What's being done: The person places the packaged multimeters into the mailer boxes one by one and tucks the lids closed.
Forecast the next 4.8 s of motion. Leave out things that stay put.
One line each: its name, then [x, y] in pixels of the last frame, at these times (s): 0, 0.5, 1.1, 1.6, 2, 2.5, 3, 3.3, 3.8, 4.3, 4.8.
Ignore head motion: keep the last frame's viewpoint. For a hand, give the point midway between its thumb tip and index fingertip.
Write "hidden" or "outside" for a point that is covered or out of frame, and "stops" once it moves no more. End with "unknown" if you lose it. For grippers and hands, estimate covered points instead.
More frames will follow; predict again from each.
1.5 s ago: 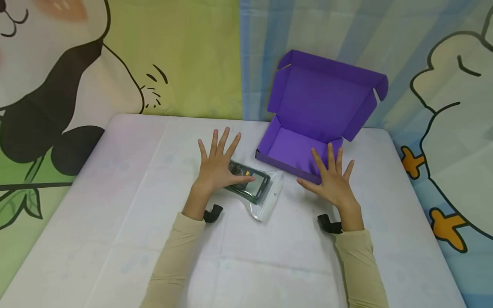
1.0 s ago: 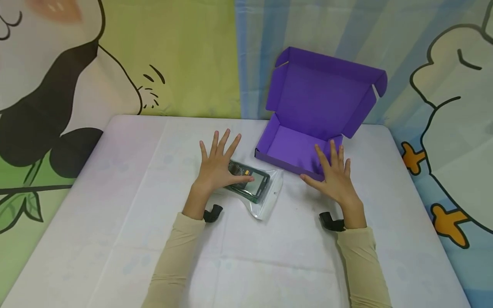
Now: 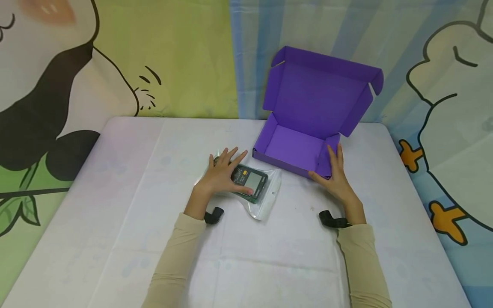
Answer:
multimeter in clear plastic bag: [240, 181] [240, 181] [241, 180] [239, 179] [239, 177] [241, 173] [248, 169] [251, 165] [258, 162] [268, 157] [269, 155]
left hand: [246, 172] [246, 179] [244, 185] [245, 183] [244, 181] [246, 177] [252, 172] [255, 168] [263, 164] [272, 160] [276, 158]

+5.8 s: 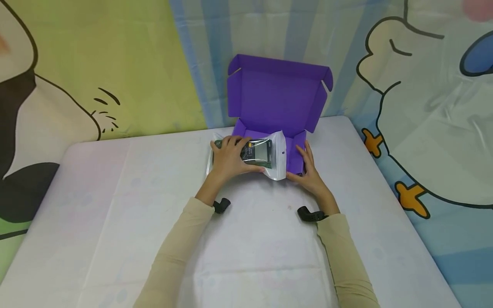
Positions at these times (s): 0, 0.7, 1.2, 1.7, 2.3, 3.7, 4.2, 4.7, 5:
multimeter in clear plastic bag: [246, 153] [252, 150] [254, 148] [255, 146] [257, 144] [267, 150] stops
left hand: [255, 154] [259, 151] [261, 148] [263, 147] [265, 146] [273, 151] stops

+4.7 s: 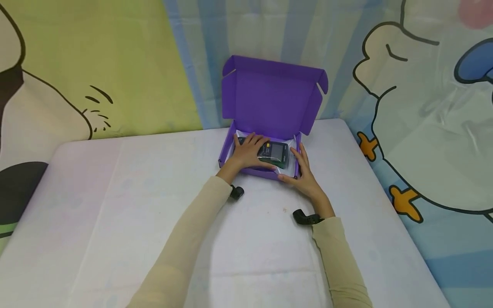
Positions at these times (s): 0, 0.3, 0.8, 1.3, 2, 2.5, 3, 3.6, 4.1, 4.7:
right hand: [285, 162] [285, 162] [284, 162] [286, 161] [300, 144] [317, 119] [317, 106] [312, 106] [307, 109] [312, 109]

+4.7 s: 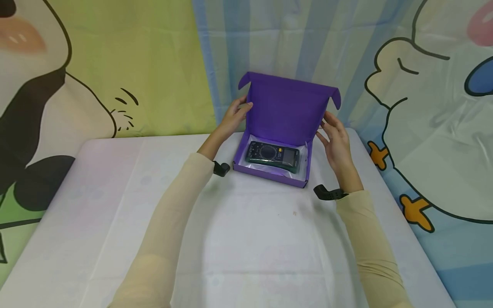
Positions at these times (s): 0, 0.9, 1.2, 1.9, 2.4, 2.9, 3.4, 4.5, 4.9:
purple cardboard mailer box: [280, 139] [278, 140] [279, 142] [276, 146] [276, 148] [275, 152] stops
left hand: [248, 99] [240, 97] [241, 97] [238, 105] [237, 112] [236, 119] [236, 126] [237, 142] [239, 146]
right hand: [325, 116] [331, 116] [327, 114] [323, 122] [321, 130] [319, 135] [318, 142] [312, 157] [310, 160]

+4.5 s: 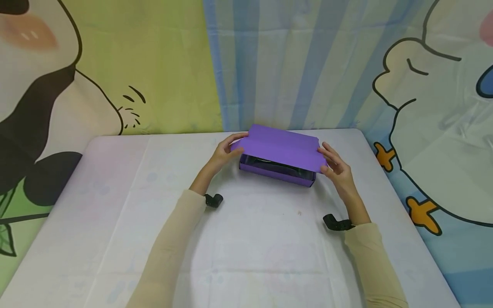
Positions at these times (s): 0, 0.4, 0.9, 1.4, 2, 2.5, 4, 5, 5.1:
left hand: [244, 141] [245, 145] [243, 149] [242, 153] [242, 158] [242, 162] [240, 169] stops
right hand: [318, 157] [316, 160] [315, 166] [313, 171] [313, 174] [313, 178] [312, 182] [311, 188] [311, 188]

